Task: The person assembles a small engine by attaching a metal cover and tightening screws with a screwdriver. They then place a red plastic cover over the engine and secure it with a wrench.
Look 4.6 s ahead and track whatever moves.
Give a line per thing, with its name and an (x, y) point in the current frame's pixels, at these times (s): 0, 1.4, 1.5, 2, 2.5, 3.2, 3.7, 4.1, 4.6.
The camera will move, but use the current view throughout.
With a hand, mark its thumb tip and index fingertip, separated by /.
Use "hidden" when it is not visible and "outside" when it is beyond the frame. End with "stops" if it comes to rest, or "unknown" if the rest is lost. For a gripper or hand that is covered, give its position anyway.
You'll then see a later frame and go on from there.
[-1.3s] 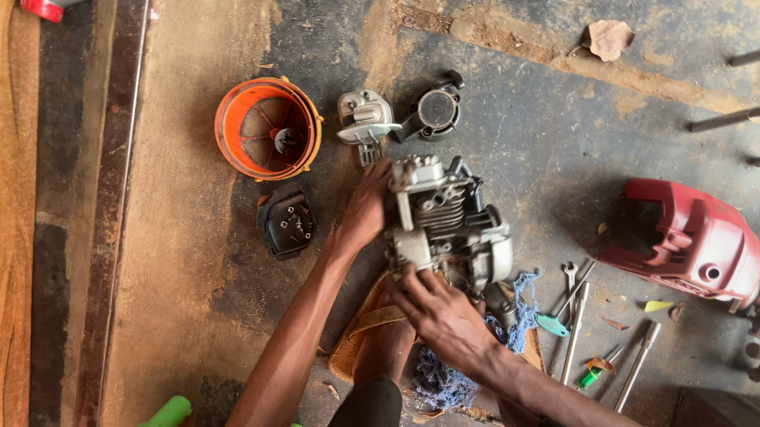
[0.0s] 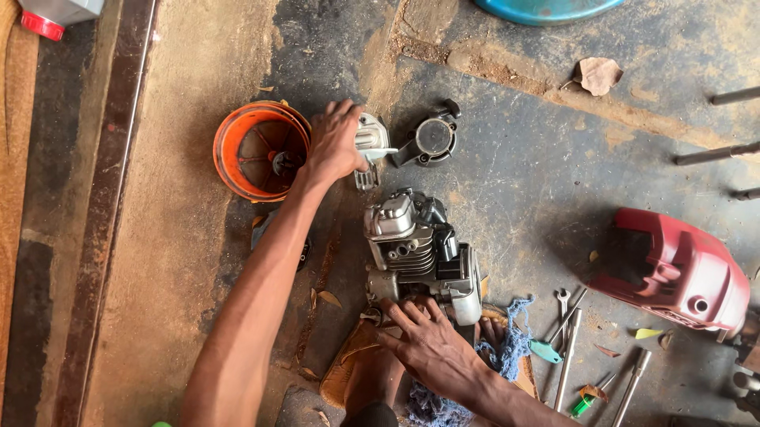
small metal engine block: (420, 256) (390, 256) stops
silver metal muffler cover: (369, 142) (392, 254) (399, 278) (410, 295) (406, 287) (402, 282) (405, 285) (399, 275) (394, 281)
left hand: (364, 169)/(355, 104) (386, 266)/(385, 220) (385, 290)/(388, 250) (398, 313)/(387, 270) (396, 299)/(388, 256) (395, 297)/(389, 263) (408, 314)/(392, 263) (406, 302)/(397, 255) (406, 308)/(394, 259)
right hand: (408, 345)/(377, 330) (401, 251)/(406, 216) (406, 275)/(411, 236) (413, 307)/(422, 259) (415, 294)/(420, 252) (420, 281)/(413, 264) (418, 282)/(407, 273) (407, 287)/(400, 268) (398, 289)/(396, 276)

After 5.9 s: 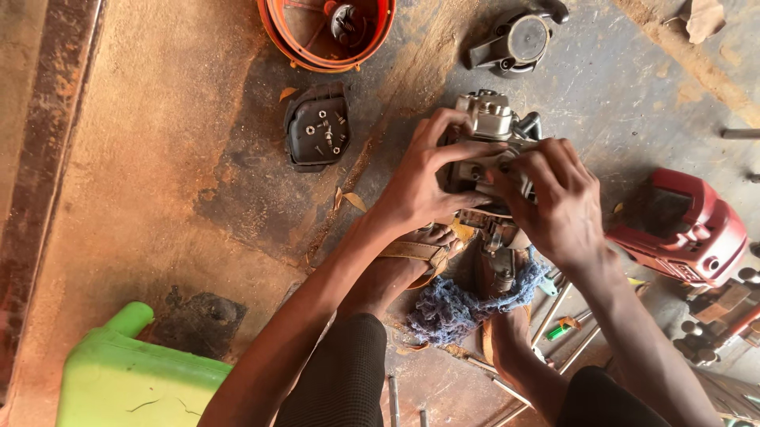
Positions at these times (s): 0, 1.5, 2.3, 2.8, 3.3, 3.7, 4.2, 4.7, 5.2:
small metal engine block: (493, 172) (503, 194) (511, 177) (505, 172) stops
silver metal muffler cover: (482, 173) (513, 152) (514, 148) (504, 138) (499, 137) (498, 132) (499, 136) (505, 134) (502, 129)
left hand: (487, 209)/(495, 150) (513, 198)/(531, 128) (514, 180)/(524, 115) (517, 178)/(519, 111) (502, 173)/(512, 112) (493, 164)/(489, 107) (494, 149)/(481, 140) (499, 149)/(483, 139) (499, 145)/(485, 134)
right hand: (495, 175)/(511, 160) (536, 162)/(539, 145) (539, 144)/(546, 135) (526, 152)/(504, 137) (517, 146)/(506, 141) (526, 164)/(497, 131) (513, 142)/(519, 135) (539, 156)/(504, 130) (524, 143)/(520, 134)

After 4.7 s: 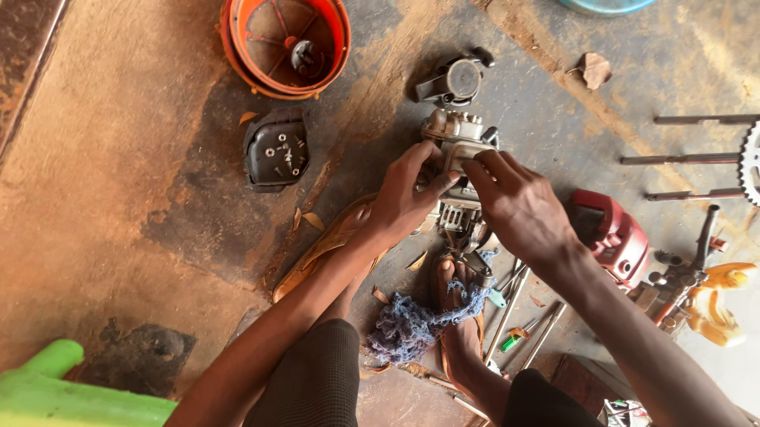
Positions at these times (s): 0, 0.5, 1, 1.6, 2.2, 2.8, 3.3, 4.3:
small metal engine block: (458, 192) (456, 192) (460, 193) (475, 203) (476, 205) (472, 200) (468, 198) (461, 198)
silver metal muffler cover: (461, 164) (456, 159) (459, 165) (478, 177) (480, 179) (481, 175) (477, 174) (476, 170)
teal T-handle screwdriver: (498, 295) (498, 295) (498, 295) (498, 295) (513, 301) (583, 260) (526, 224) (484, 226)
left hand: (455, 175)/(442, 167) (457, 172)/(443, 163) (448, 173)/(446, 169) (472, 179)/(464, 165) (450, 173)/(464, 170) (458, 179)/(466, 169) (456, 178)/(463, 166) (455, 177)/(459, 164)
right hand: (488, 182)/(460, 160) (473, 171)/(471, 163) (480, 174)/(474, 159) (540, 271)/(543, 266) (502, 301)/(510, 288) (557, 244)/(575, 232) (534, 215)/(546, 192) (521, 244)/(494, 201)

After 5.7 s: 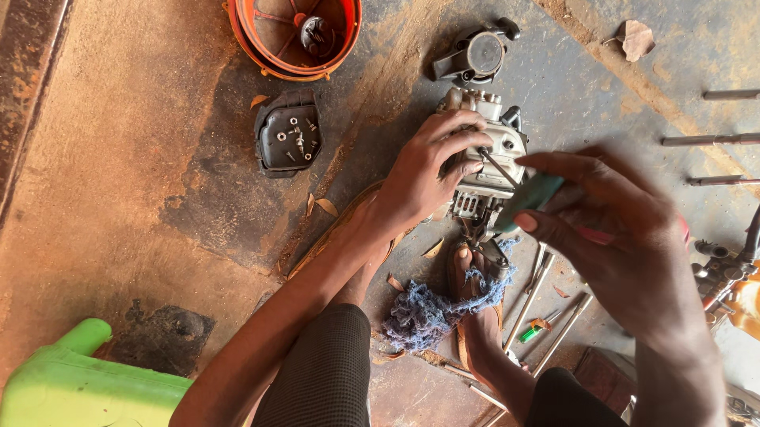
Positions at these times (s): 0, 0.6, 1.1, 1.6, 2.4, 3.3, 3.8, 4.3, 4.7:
teal T-handle screwdriver: (526, 198) (566, 175) (523, 176) (532, 192) (522, 191) (527, 193) (507, 188) (528, 168) (526, 191)
left hand: (475, 167)/(489, 141) (476, 169)/(489, 144) (476, 169)/(489, 144) (474, 168)/(489, 148) (473, 169)/(488, 147) (473, 167)/(483, 147) (472, 167)/(482, 147) (483, 207)/(492, 128) (480, 206)/(490, 128)
right hand: (522, 222)/(533, 174) (543, 176)/(555, 136) (540, 191)/(559, 156) (529, 185)/(530, 142) (524, 194)/(547, 154) (527, 225)/(532, 168) (516, 212)/(496, 167) (519, 165)/(525, 139) (523, 207)/(545, 162)

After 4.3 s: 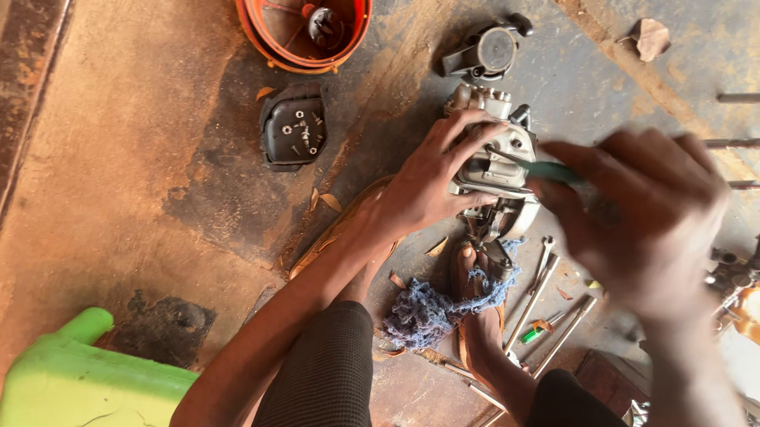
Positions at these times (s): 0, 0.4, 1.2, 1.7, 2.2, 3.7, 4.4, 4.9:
small metal engine block: (494, 184) (497, 182) (489, 177) (487, 117) (505, 129) (487, 189) (497, 184) (495, 183)
silver metal muffler cover: (500, 158) (501, 158) (495, 157) (479, 169) (511, 144) (481, 167) (502, 156) (501, 156)
teal T-handle screwdriver: (544, 170) (541, 192) (520, 192) (495, 207) (471, 212) (557, 159) (556, 149) (533, 141)
left hand: (496, 207)/(508, 127) (494, 206)/(507, 127) (488, 202)/(504, 124) (472, 188)/(488, 153) (500, 164)/(522, 130) (495, 206)/(508, 117) (499, 200)/(523, 119) (499, 201)/(525, 126)
right hand: (535, 166)/(542, 139) (538, 209)/(563, 163) (502, 207)/(531, 161) (463, 214)/(510, 208) (444, 241)/(450, 257) (526, 173)/(507, 189) (587, 124)/(574, 134) (537, 107)/(523, 117)

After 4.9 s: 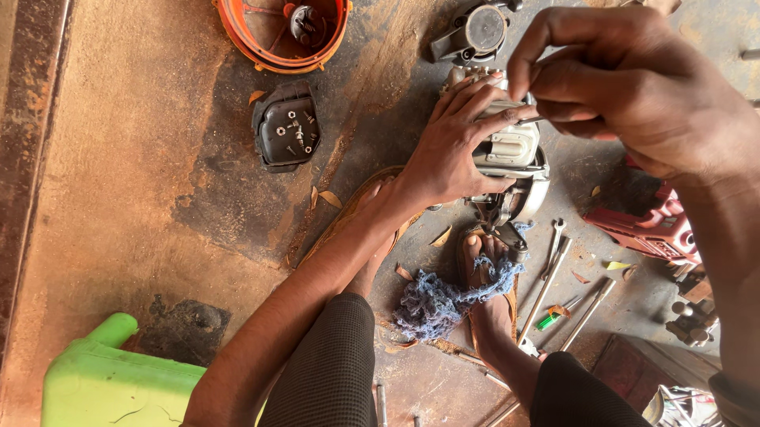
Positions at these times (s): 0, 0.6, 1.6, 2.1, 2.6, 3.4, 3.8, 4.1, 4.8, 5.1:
small metal engine block: (505, 170) (504, 169) (502, 168) (504, 172) (500, 173) (502, 204) (505, 166) (504, 175) stops
teal T-handle screwdriver: (537, 119) (573, 125) (570, 157) (602, 136) (586, 136) (546, 164) (590, 108) (573, 127) (584, 186) (578, 184)
left hand: (510, 188)/(531, 108) (509, 185)/(535, 110) (508, 190)/(535, 110) (508, 190)/(534, 112) (504, 191)/(533, 113) (510, 194)/(527, 113) (509, 188)/(524, 111) (506, 191)/(512, 104) (497, 185)/(521, 111) (500, 187)/(531, 111)
right hand: (539, 83)/(524, 95) (593, 139)/(635, 123) (573, 173)/(582, 116) (597, 150)/(620, 101) (559, 153)/(580, 118) (503, 184)/(493, 179) (549, 114)/(549, 83) (527, 138)/(508, 131) (548, 94)/(556, 118) (596, 82)/(606, 102)

